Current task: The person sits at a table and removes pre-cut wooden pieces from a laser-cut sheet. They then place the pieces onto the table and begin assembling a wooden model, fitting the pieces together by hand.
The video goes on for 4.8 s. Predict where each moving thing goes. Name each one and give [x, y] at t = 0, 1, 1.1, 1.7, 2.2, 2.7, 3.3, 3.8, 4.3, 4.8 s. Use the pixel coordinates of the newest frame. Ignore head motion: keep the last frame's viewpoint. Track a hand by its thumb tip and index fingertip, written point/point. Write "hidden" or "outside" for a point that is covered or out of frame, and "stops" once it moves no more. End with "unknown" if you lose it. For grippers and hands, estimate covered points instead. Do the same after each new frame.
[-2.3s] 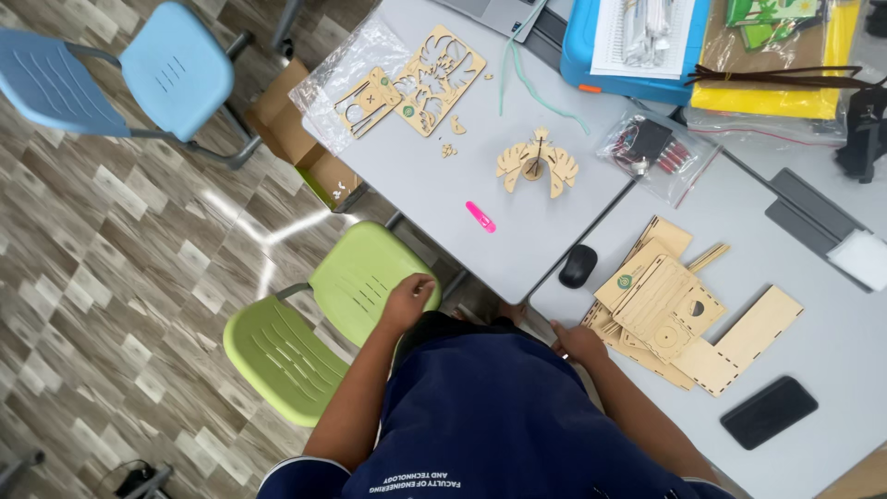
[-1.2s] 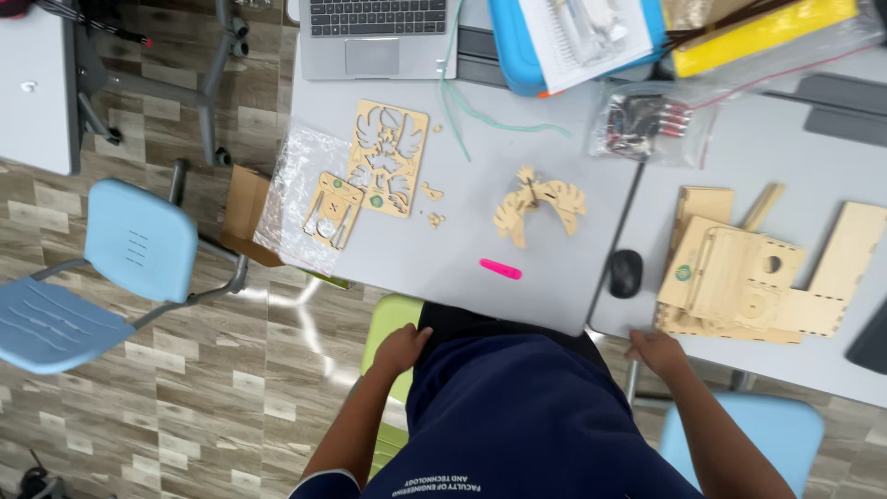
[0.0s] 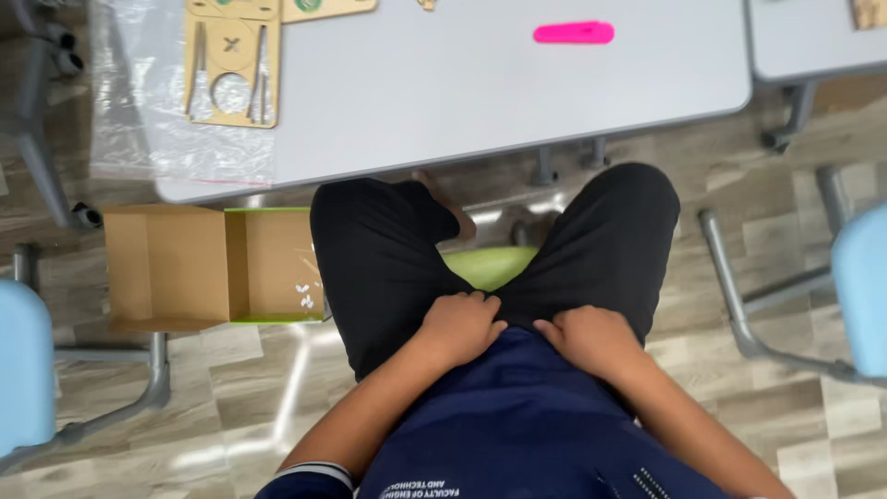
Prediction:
large wooden sheet with eagle cutouts: [327, 7] [327, 7] [327, 7] [327, 7] [327, 7] [327, 7] outside outside outside outside
left hand: [506, 322]/[491, 314] [490, 234]/[483, 239] [489, 235]/[482, 241] [486, 235]/[480, 244] [493, 235]/[487, 240] [394, 14]/[376, 13] [353, 22]/outside [362, 12]/outside outside outside
right hand: [535, 322]/[563, 339] [461, 260]/[466, 254] [461, 260]/[467, 253] [460, 259]/[468, 256] [465, 261]/[473, 257] [467, 257]/[468, 255] [472, 256]/[474, 257] stops

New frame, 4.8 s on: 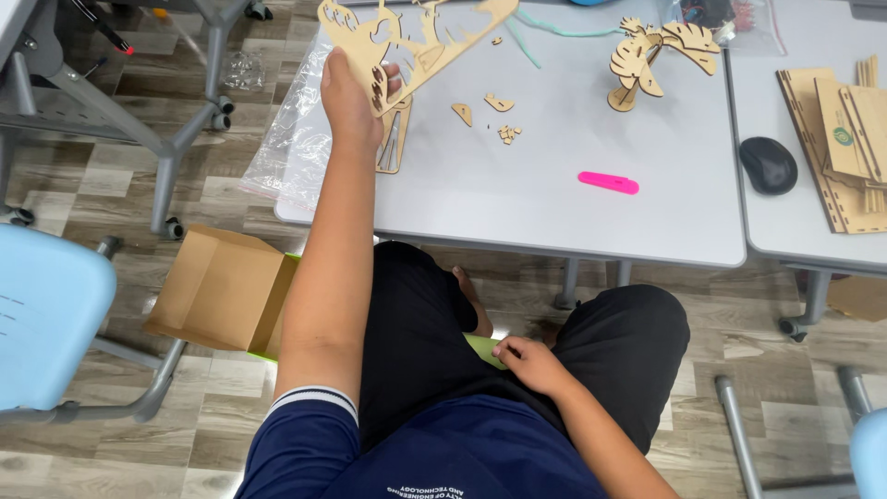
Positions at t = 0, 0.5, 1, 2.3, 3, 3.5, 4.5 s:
large wooden sheet with eagle cutouts: [413, 35] [512, 211] [529, 215] [561, 193] stops
left hand: [338, 38]/[365, 31] [506, 143]/[499, 153] [529, 149]/[518, 141] [527, 204]/[529, 178] [528, 125]/[525, 124] [555, 223]/[551, 218] [538, 241]/[549, 218]
right hand: [491, 348]/[491, 353] [507, 326]/[499, 337] [626, 213]/[629, 187] [591, 210]/[605, 186] stops

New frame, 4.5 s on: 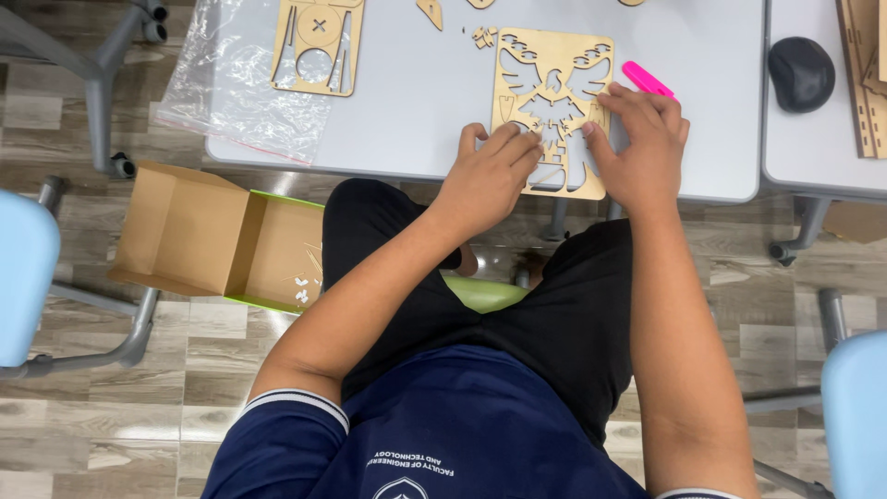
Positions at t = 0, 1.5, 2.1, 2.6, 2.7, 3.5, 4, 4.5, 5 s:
large wooden sheet with eagle cutouts: [552, 114] [540, 111] [532, 105] [547, 113] [549, 116] [542, 112] stops
left hand: [524, 174]/[537, 146] [542, 154]/[548, 145] [533, 177]/[535, 149] [568, 186]/[562, 144] [569, 189]/[563, 146] [535, 171]/[542, 149] [539, 156]/[542, 143] stops
right hand: [584, 129]/[601, 101] [564, 131]/[582, 102] [560, 128]/[575, 101] [584, 127]/[596, 100] [587, 129]/[598, 104] [582, 131]/[592, 109] [577, 128]/[590, 103] stops

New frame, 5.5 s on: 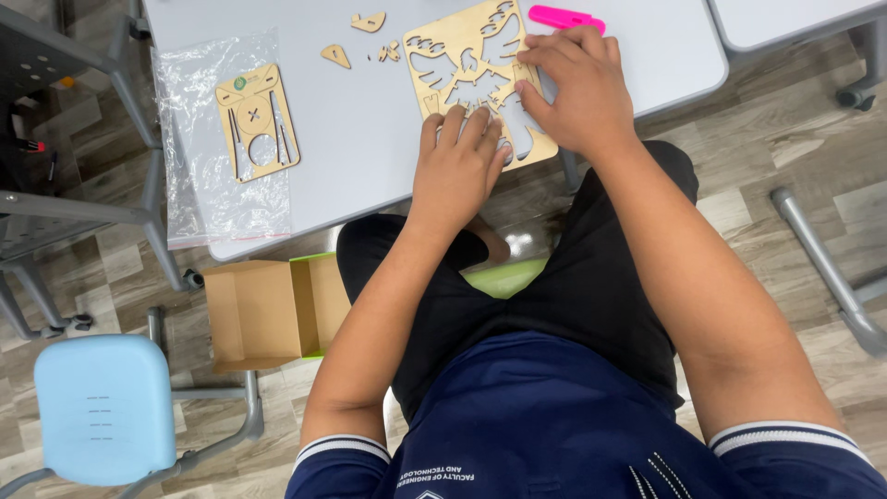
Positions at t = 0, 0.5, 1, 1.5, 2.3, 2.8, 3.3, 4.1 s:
left hand: [510, 151]/[494, 119] [512, 148]/[502, 123] [386, 74]/[384, 48] [404, 60]/[396, 62] [404, 103]/[396, 98] [400, 115]/[396, 99] [481, 137]/[481, 127] [482, 146]/[481, 137]

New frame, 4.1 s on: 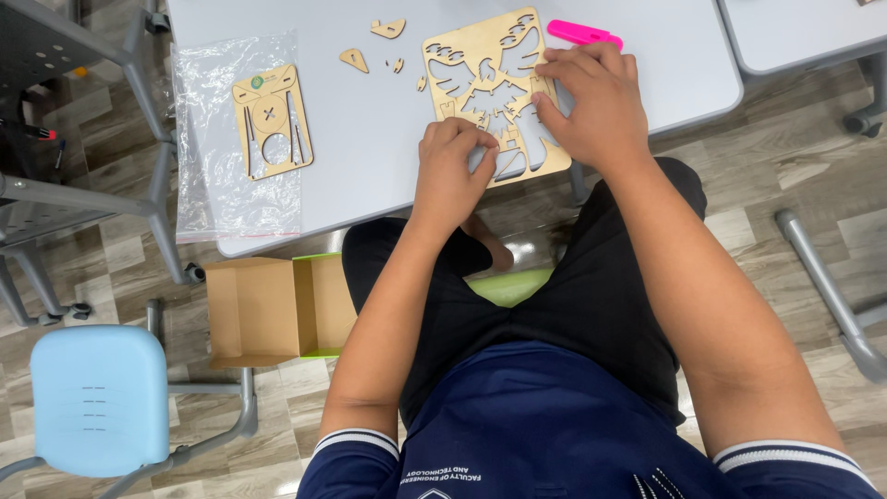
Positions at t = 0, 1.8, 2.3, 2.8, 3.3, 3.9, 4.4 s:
left hand: [494, 155]/[493, 146] [376, 28]/[378, 24] [491, 137]/[489, 132] [511, 151]/[506, 140] [519, 168]/[509, 133] [507, 168]/[505, 136] [505, 150]/[502, 138]

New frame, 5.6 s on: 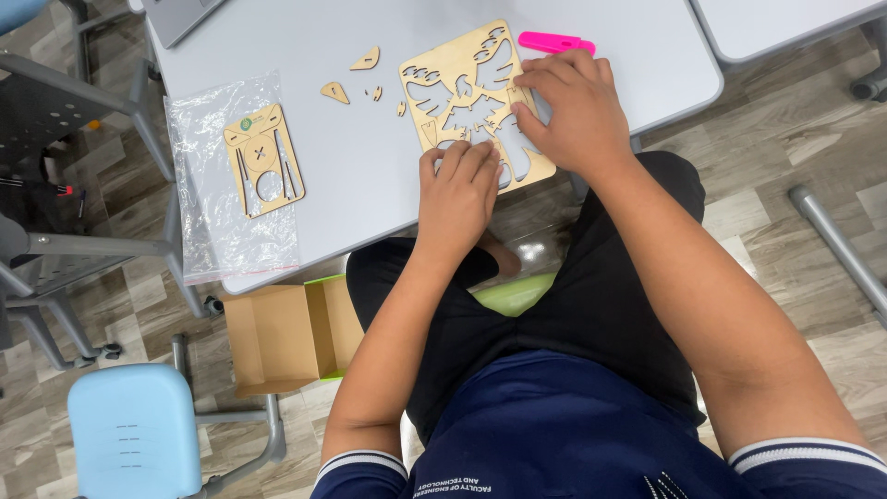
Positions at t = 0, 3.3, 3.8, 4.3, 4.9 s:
wooden feathered wing piece: hidden outside [374, 15] [407, 151] [424, 154]
wooden feathered wing piece: hidden outside outside [618, 34] [564, 86]
left hand: [501, 170]/[494, 153] outside [355, 34]/[366, 47] [394, 158]/[394, 160] [410, 155]/[411, 143]
right hand: [517, 109]/[521, 83] outside unknown

